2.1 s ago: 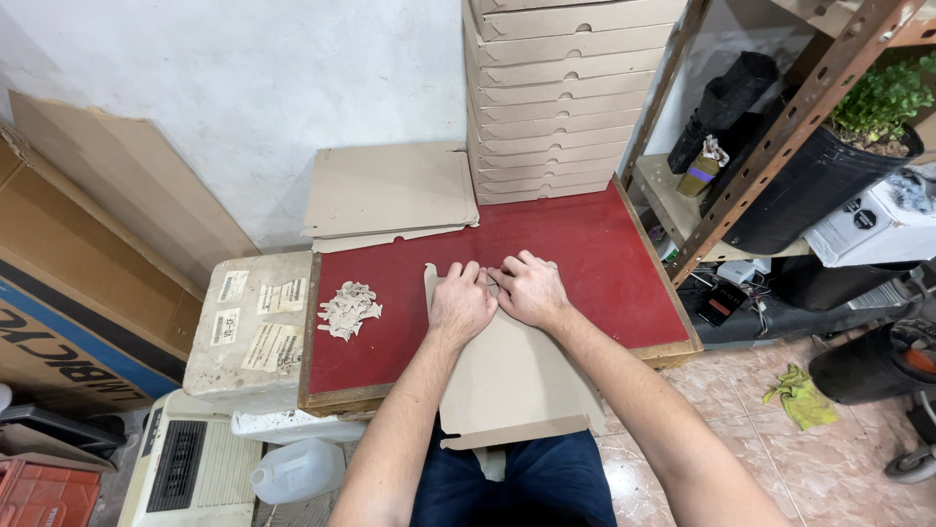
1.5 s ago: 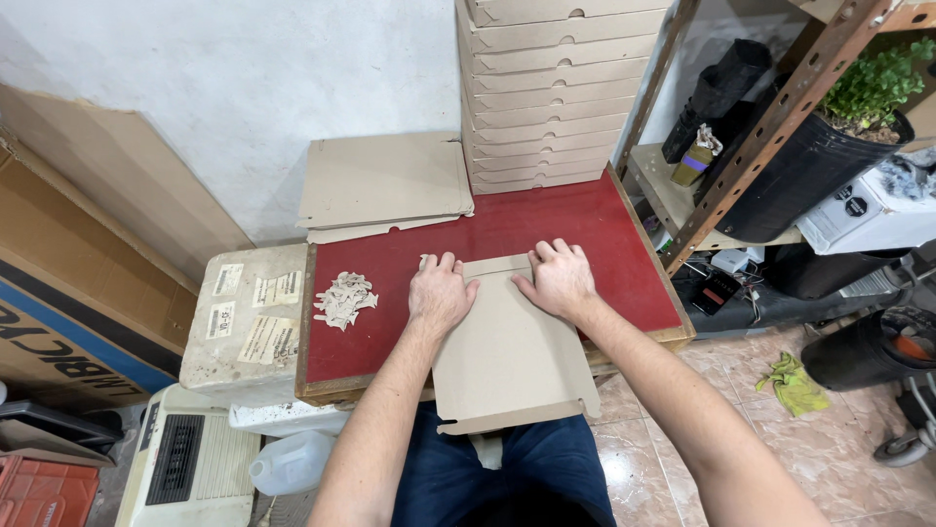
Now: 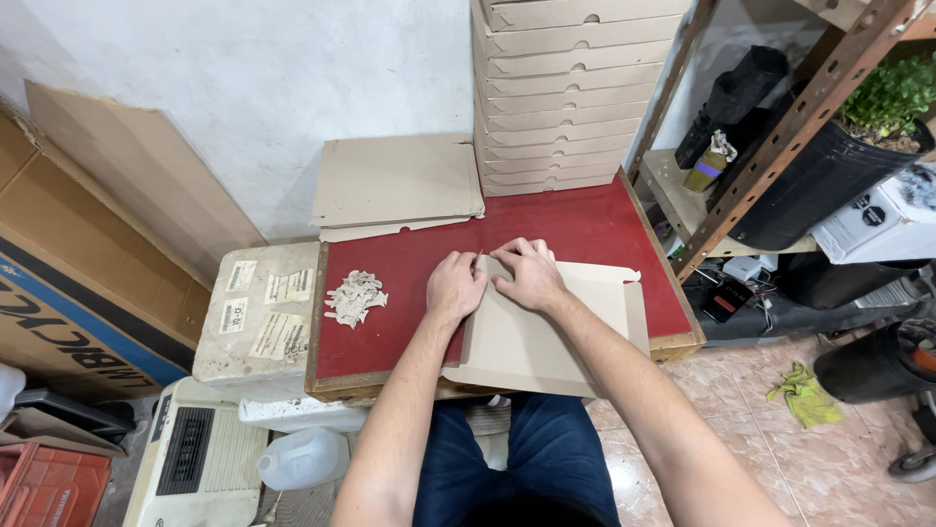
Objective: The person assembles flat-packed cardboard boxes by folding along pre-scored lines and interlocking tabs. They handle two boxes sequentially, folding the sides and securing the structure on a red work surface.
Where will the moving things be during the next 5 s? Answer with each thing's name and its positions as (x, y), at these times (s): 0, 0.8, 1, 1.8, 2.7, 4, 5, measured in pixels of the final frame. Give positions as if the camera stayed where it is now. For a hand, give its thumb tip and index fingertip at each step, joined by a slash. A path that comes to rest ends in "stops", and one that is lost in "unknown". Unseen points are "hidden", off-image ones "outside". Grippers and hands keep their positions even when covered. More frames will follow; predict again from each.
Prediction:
left hand: (477, 272)/(474, 260) (456, 272)/(462, 245) (468, 285)/(480, 269) (474, 285)/(472, 286) (471, 291)/(467, 279) (456, 284)/(463, 270) (457, 286)/(464, 265)
right hand: (492, 281)/(494, 258) (494, 276)/(497, 275) (490, 280)/(495, 282) (507, 304)/(512, 264) (482, 288)/(480, 261) (476, 273)/(475, 269) (481, 276)/(473, 266)

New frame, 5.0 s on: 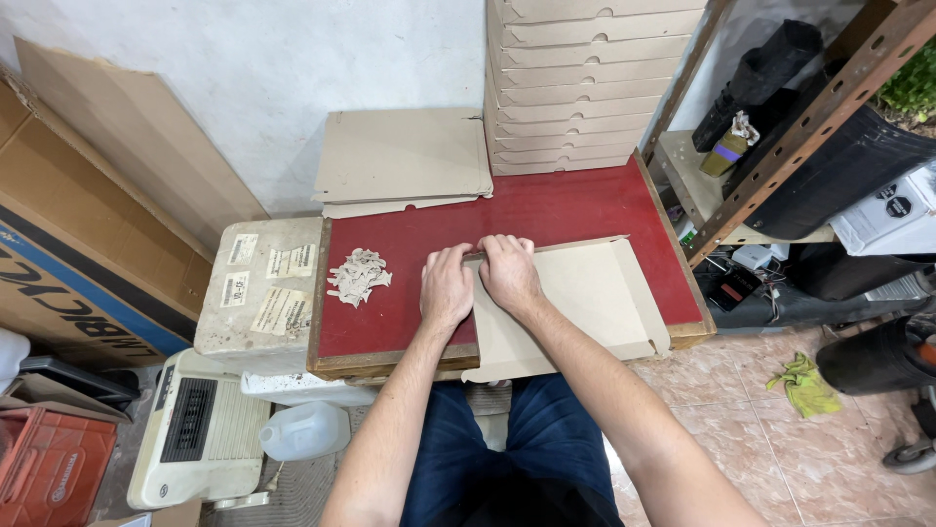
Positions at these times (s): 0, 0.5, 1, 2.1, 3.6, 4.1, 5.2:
brown cardboard box blank: (563, 306) (563, 304) (566, 291) (531, 312) (540, 313) (544, 312) (549, 314)
left hand: (463, 270)/(470, 248) (466, 262)/(466, 257) (467, 266)/(465, 264) (457, 254)/(454, 238) (458, 253)/(463, 243) (463, 254)/(463, 227) (463, 256)/(466, 245)
right hand: (487, 259)/(480, 249) (473, 259)/(480, 262) (536, 237)/(542, 237) (497, 283)/(480, 265) (478, 249)/(477, 244) (490, 253)/(476, 236) (477, 250)/(481, 248)

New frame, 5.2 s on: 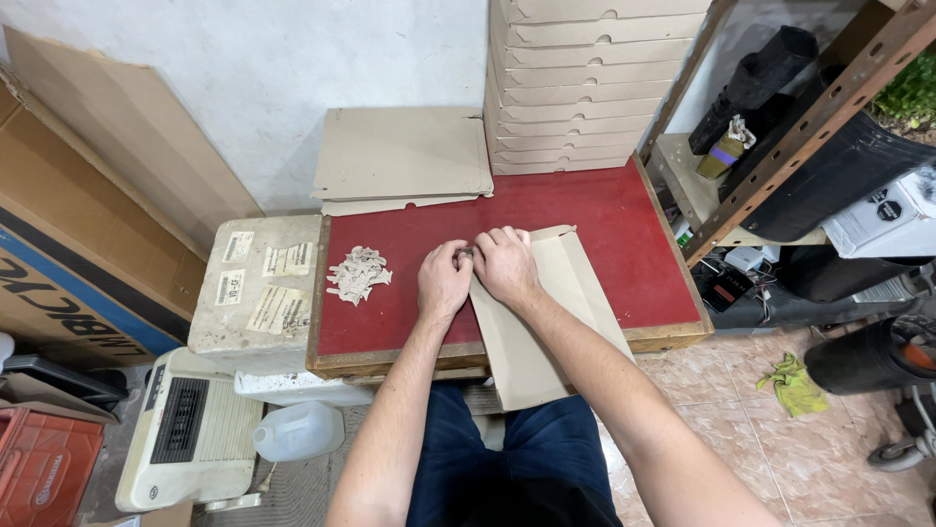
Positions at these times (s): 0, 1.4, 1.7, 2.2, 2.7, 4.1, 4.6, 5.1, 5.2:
brown cardboard box blank: (548, 315) (554, 315) (565, 301) (561, 289) stops
right hand: (477, 250)/(480, 249) (474, 254)/(491, 251) (469, 283)/(483, 268) (468, 321)/(471, 299) (491, 266)/(490, 248) (489, 255)/(482, 241) stops

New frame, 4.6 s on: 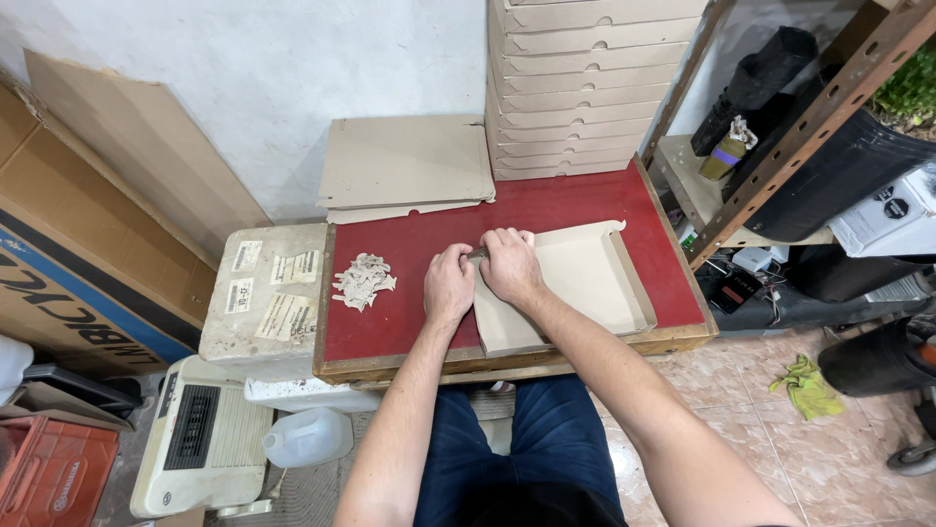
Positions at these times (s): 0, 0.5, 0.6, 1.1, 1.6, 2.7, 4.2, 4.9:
brown cardboard box blank: (562, 288) (561, 288) (562, 288) (560, 290) (560, 291) (560, 276) (544, 307) (541, 305)
left hand: (463, 258)/(470, 250) (465, 259)/(469, 250) (465, 258)/(469, 250) (470, 263)/(468, 253) (466, 258)/(472, 250) (465, 264)/(475, 273) (458, 248)/(453, 237) (458, 248)/(462, 239)
right hand: (488, 258)/(484, 248) (487, 258)/(482, 252) (485, 261)/(482, 252) (482, 259)/(482, 258) (482, 258)/(482, 255) (478, 289)/(492, 272) (487, 248)/(480, 239) (483, 248)/(482, 247)

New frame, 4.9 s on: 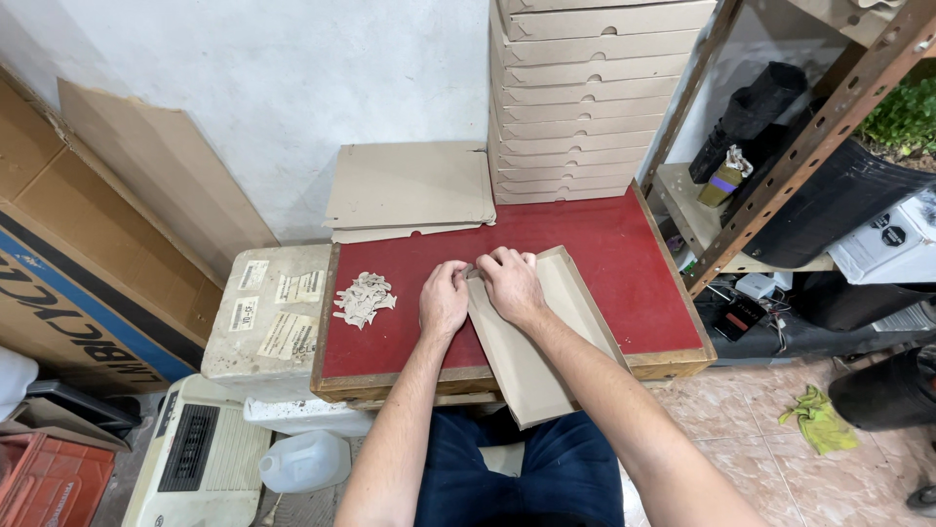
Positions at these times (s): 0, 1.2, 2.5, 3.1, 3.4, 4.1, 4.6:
brown cardboard box blank: (543, 332) (547, 333) (543, 335) (548, 332) (551, 333) (563, 309) (590, 264)
right hand: (485, 275)/(484, 274) (498, 278)/(489, 266) (481, 273)/(486, 273) (481, 273)/(486, 274) (482, 273)/(494, 267) (474, 313)/(479, 308) (501, 296)/(504, 262)

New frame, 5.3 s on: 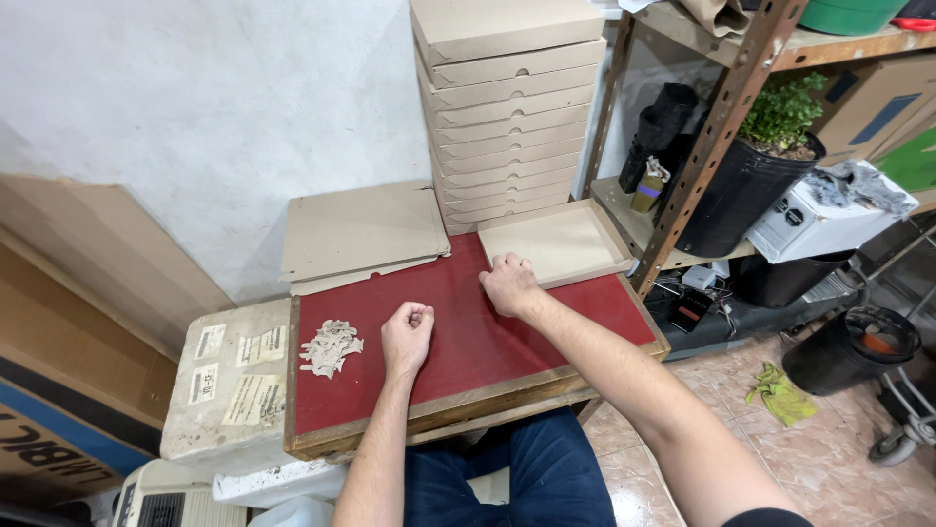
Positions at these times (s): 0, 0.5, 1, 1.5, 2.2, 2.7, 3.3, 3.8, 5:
brown cardboard box blank: (364, 228) (364, 228) (364, 228) (363, 226) (363, 225) (363, 224) (358, 262) (435, 294) (506, 302)
left hand: (429, 312)/(429, 314) (433, 311)/(431, 313) (429, 311)/(430, 312) (431, 310)/(431, 312) (435, 310)/(436, 313) (426, 297)/(418, 288) (349, 292)/(318, 285) (378, 317)/(361, 293) (389, 303)/(373, 289)
right hand: (504, 295)/(489, 283) (448, 274)/(450, 263) (433, 260)/(437, 254) (431, 252)/(438, 252) (431, 242)/(442, 247) (437, 247)/(445, 248) (449, 293)/(454, 292) (491, 253)/(492, 249) (545, 254)/(530, 241)

